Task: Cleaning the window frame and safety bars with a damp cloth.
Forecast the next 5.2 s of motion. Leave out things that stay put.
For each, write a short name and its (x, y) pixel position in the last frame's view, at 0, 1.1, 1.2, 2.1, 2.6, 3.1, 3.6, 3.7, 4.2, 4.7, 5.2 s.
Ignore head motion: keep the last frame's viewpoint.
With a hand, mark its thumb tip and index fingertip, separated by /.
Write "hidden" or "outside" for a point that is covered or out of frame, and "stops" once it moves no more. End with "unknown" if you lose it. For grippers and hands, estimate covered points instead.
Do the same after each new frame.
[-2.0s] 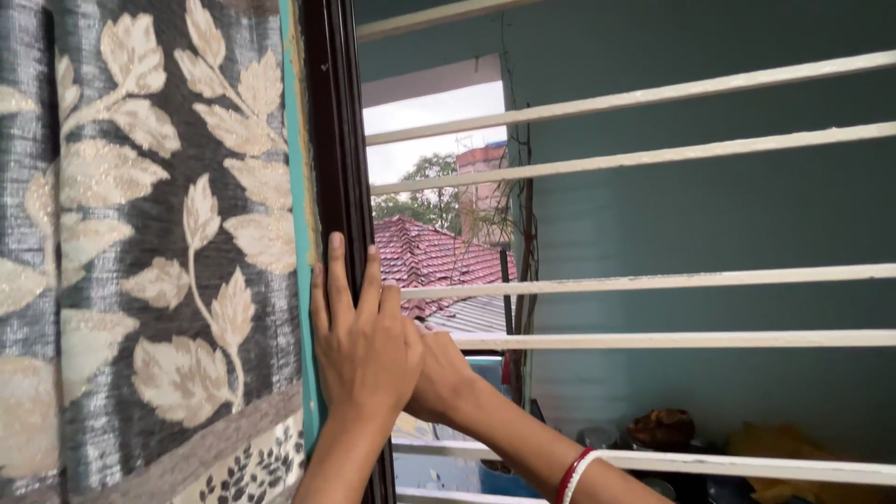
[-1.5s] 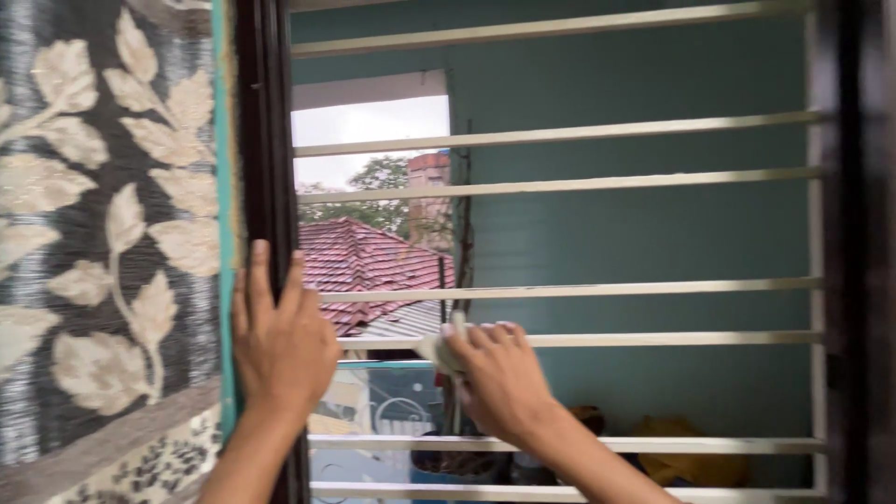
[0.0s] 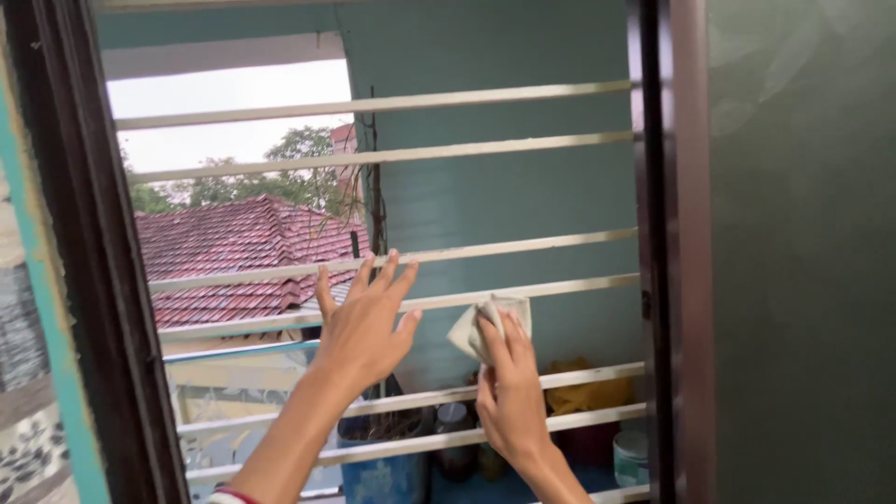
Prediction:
small off-white cleaning cloth: (487, 325) (531, 381) (548, 380) (243, 427) (403, 399) (376, 458) (206, 478) (247, 477) (394, 451) (224, 476) (576, 429)
left hand: (412, 315)/(408, 259) (182, 393)/(180, 356) (179, 396)/(182, 353) (169, 402)/(177, 342) (164, 395)/(173, 344) (155, 391)/(165, 351) (159, 385)/(168, 344) (162, 386)/(169, 344) (171, 384)/(174, 346) (165, 382)/(166, 352) (328, 427)/(334, 407)
right hand: (495, 369)/(487, 314) (533, 384)/(539, 380) (546, 383)/(550, 372) (243, 431)/(216, 421) (435, 413)/(399, 389) (396, 473)/(377, 436) outside/(197, 461) (281, 497)/(249, 454) (424, 468)/(398, 436) (250, 498)/(227, 452) (558, 465)/(573, 418)

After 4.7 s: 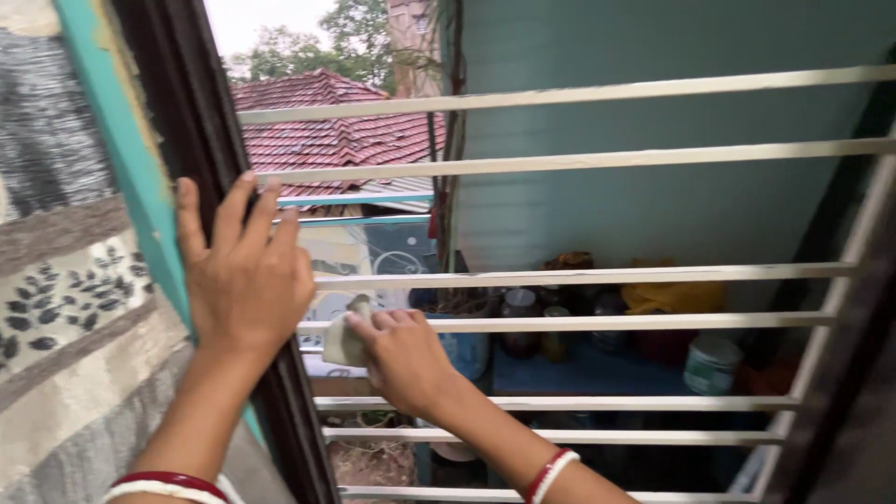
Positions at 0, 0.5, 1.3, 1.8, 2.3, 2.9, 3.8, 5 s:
small off-white cleaning cloth: (347, 336) (721, 336) (747, 322) (612, 297) (726, 377) (463, 416) outside outside
left hand: (292, 241)/(289, 211) (446, 302)/(448, 285) (546, 307)/(561, 276) (547, 280)/(534, 262) (494, 329)/(490, 268) (348, 435)/(336, 382) outside outside
right hand: (372, 358)/(349, 316) (691, 371)/(721, 323) (718, 333)/(754, 305) (634, 336)/(634, 266) (729, 392)/(755, 351) (486, 449)/(465, 407) outside outside

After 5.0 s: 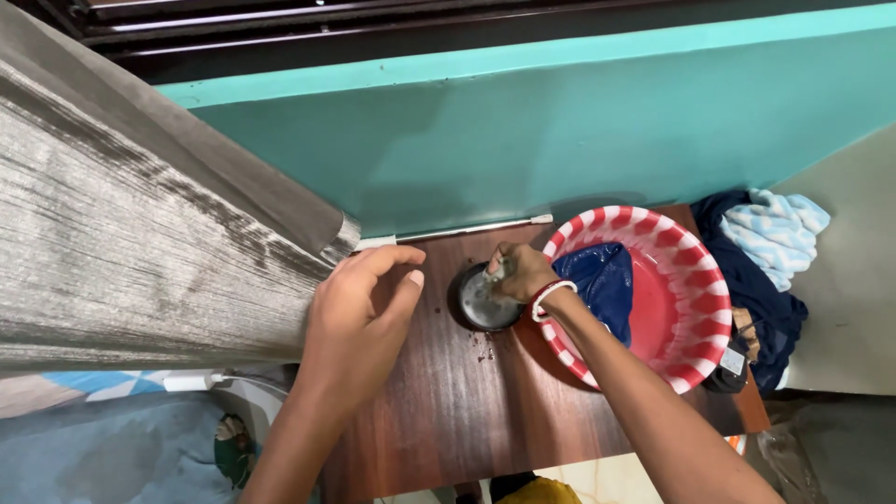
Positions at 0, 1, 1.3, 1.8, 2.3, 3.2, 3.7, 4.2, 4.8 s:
small off-white cleaning cloth: (497, 274) (500, 262) (516, 248) (469, 105) outside outside hidden outside hidden
left hand: (413, 275)/(415, 256) (424, 259)/(425, 242) (418, 271)/(418, 257) outside unknown
right hand: (489, 295)/(491, 272) (507, 274)/(488, 268) (524, 270)/(501, 258) unknown

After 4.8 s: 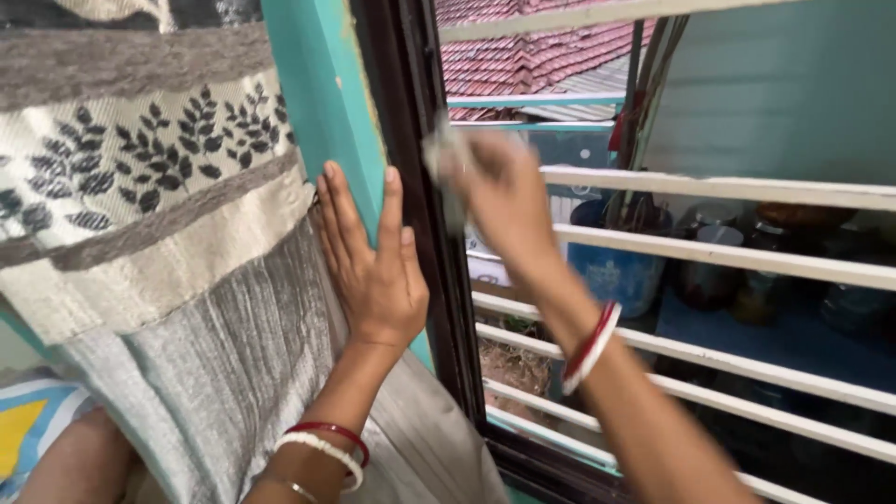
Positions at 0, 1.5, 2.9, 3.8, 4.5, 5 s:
small off-white cleaning cloth: (448, 161) (514, 420) (506, 419) (495, 437) (479, 341) (469, 311)
grey leaf-patterned curtain: (168, 266) (242, 311) (89, 336) (114, 300) stops
left hand: (403, 229)/(391, 172) (456, 363)/(464, 334) outside (427, 227)/(395, 161) (412, 226)/(393, 163) (406, 222)/(392, 159)
right hand: (445, 161)/(438, 153) (513, 426)/(513, 402) (506, 422)/(508, 397) (492, 440)/(495, 418) (481, 350)/(483, 326) (463, 333)/(472, 302)

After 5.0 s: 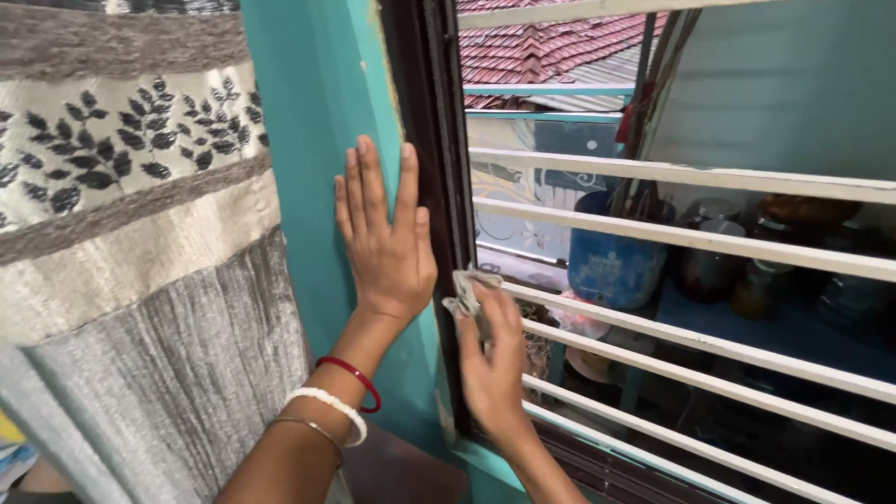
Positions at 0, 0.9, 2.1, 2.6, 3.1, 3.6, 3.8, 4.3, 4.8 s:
small off-white cleaning cloth: (470, 294) (460, 253) (474, 377) (477, 253) (491, 406) (490, 401) (487, 400) (484, 419) (486, 286)
left hand: (417, 207)/(407, 147) (422, 200)/(411, 142) (427, 196)/(415, 138) (442, 208)/(434, 149) (446, 201)/(437, 141) (447, 202)/(440, 143) (448, 199)/(442, 145) (453, 202)/(448, 151) (453, 207)/(443, 147)
right hand: (463, 315)/(473, 285) (463, 274)/(469, 242) (469, 389)/(483, 351) (472, 261)/(475, 227) (485, 421)/(487, 401) (487, 413)/(492, 390) (475, 410)/(490, 386) (485, 438)/(489, 398) (473, 301)/(485, 274)

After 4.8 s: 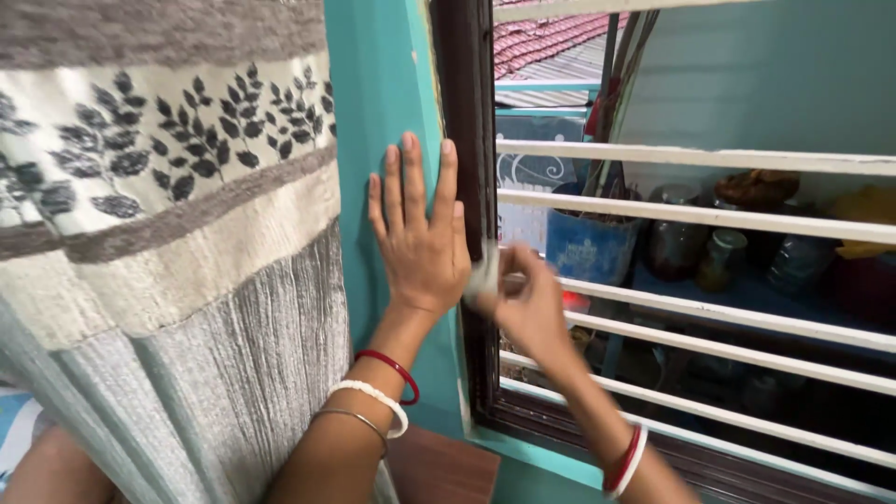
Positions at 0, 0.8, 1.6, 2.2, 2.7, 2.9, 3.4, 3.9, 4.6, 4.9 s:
small off-white cleaning cloth: (484, 277) (493, 354) (490, 372) (485, 350) (534, 378) (529, 352) (502, 372) (494, 233) (494, 276) (493, 285)
left hand: (454, 202)/(445, 145) (459, 206)/(454, 149) (465, 176)/(396, 117) (461, 177)/(393, 120) (462, 174)/(389, 113) (464, 176)/(394, 115) (465, 176)/(391, 113) (462, 173)/(390, 110) (458, 170)/(386, 105) (457, 167)/(386, 100)
right hand: (473, 292)/(483, 265) (493, 363)/(490, 341) (487, 379)/(490, 359) (479, 360)/(482, 339) (534, 391)/(534, 370) (527, 368)/(529, 349) (498, 381)/(496, 360) (488, 247)/(487, 221) (489, 287)/(488, 264) (491, 297)/(507, 266)

